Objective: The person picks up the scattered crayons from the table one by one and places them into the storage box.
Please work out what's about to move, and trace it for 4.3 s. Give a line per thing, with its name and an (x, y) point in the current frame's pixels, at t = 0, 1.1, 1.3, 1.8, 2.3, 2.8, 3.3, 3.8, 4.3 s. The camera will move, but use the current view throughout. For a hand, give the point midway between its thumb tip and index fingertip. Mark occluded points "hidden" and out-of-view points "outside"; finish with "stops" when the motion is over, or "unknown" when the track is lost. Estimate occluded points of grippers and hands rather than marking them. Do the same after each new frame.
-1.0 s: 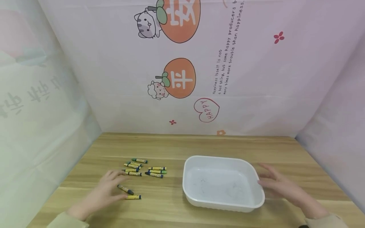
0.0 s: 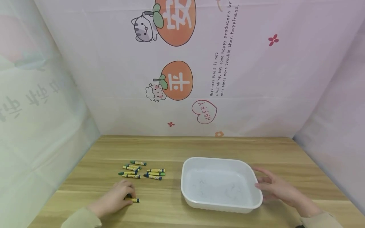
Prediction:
yellow crayon: (132, 199) (178, 167) (194, 163) (218, 164) (224, 168) (220, 197) hidden hidden hidden
left hand: (138, 202) (183, 170) (198, 166) (221, 167) (227, 169) (223, 165) (201, 163) (165, 171) (135, 189)

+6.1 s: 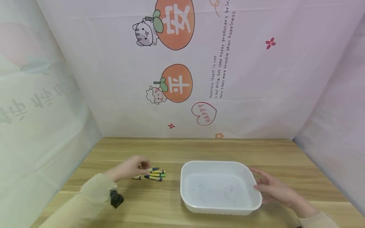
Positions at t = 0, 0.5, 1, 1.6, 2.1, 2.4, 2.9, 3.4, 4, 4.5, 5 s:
gray-blue crayon: (151, 170) (203, 155) (224, 173) (221, 183) (221, 182) stops
left hand: (154, 173) (205, 158) (225, 174) (222, 185) (224, 183) (225, 179) (222, 169) (205, 166) (162, 172) (141, 178) (140, 179)

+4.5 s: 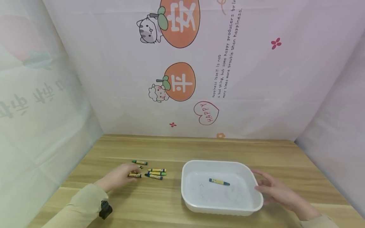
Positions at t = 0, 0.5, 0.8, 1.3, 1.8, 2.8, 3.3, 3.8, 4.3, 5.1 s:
yellow-green crayon: (133, 175) (134, 176) (135, 176) (136, 179) (134, 172) (184, 163) (221, 162) (225, 178) (224, 186) (220, 188)
left hand: (143, 177) (141, 177) (142, 179) (141, 179) (143, 174) (192, 165) (227, 164) (231, 181) (227, 189) (227, 190)

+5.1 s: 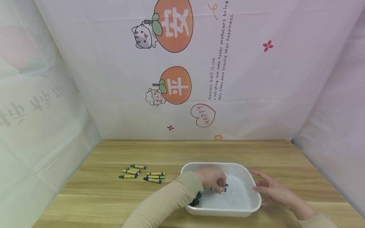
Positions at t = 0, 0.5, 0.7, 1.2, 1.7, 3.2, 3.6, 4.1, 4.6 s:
dark blue crayon: (152, 180) (152, 180) (152, 180) (152, 180) (152, 180) (153, 182) (152, 182) (161, 174) (186, 164)
left hand: (225, 191) (224, 178) (217, 170) (184, 165) (164, 177) (158, 183) (158, 182) (166, 175) (190, 166)

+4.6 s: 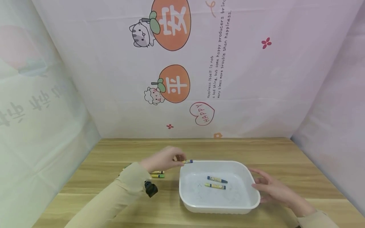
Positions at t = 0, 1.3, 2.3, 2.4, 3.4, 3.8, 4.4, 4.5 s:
dark blue crayon: (185, 162) (218, 179) (219, 191) (219, 191) (215, 203) stops
left hand: (189, 164) (222, 180) (222, 193) (222, 193) (208, 168) (186, 168) (165, 169) (164, 168)

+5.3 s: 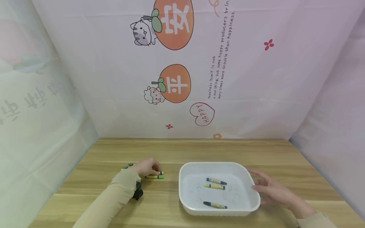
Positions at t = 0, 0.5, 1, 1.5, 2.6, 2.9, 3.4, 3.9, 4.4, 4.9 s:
pale cream crayon: (158, 172) (157, 173) (157, 165) (175, 159) (221, 183) (221, 190) (220, 192) (215, 191) stops
left hand: (163, 174) (162, 174) (162, 166) (180, 161) (224, 186) (223, 191) (223, 194) (225, 186) (220, 174) (202, 174)

